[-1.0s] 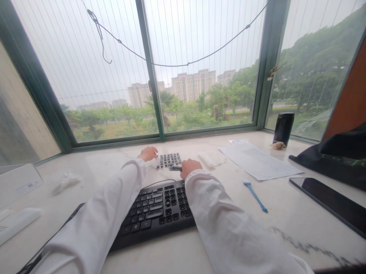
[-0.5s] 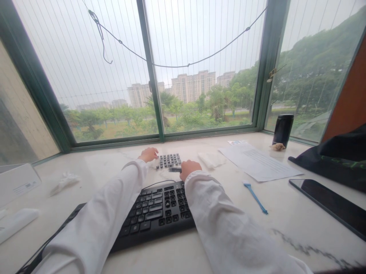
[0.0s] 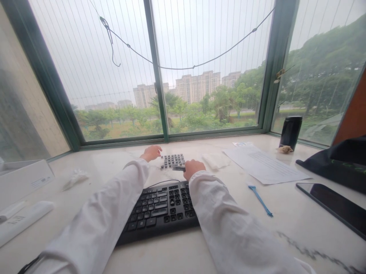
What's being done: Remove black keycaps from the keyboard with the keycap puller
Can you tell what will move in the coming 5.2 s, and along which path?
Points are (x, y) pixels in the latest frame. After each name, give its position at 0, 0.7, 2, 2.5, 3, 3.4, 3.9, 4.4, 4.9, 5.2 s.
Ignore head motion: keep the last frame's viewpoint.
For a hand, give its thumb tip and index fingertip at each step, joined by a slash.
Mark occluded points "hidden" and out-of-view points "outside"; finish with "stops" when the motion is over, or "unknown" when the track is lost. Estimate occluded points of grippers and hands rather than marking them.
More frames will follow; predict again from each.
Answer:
dark-handled keycap puller: hidden (189, 151) (176, 160) (179, 163) (175, 161) (164, 164) (168, 163) (177, 162) stops
left hand: (161, 156)/(162, 152) (166, 167)/(164, 169) (158, 190)/(158, 187) stops

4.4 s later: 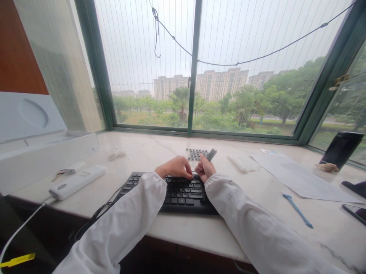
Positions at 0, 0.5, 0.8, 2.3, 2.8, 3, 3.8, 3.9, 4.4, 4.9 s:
dark-handled keycap puller: (210, 156) (211, 156) (210, 155) (196, 162) (194, 164) (194, 165) (183, 181) (190, 171) (209, 151) (203, 156)
left hand: (193, 178)/(191, 176) (193, 178)/(191, 176) (193, 178)/(191, 176) (191, 178)/(192, 175) (191, 177)/(191, 175) (191, 177)/(190, 175) (186, 175)/(187, 178) (189, 176)/(189, 176) (193, 166)/(193, 165) (192, 163)/(193, 162)
right hand: (200, 151)/(205, 162) (201, 151)/(205, 162) (200, 151)/(205, 162) (187, 160)/(189, 171) (185, 162)/(188, 173) (185, 163)/(187, 173) (178, 172)/(181, 182) (183, 165)/(185, 176) (201, 150)/(201, 160) (193, 160)/(195, 163)

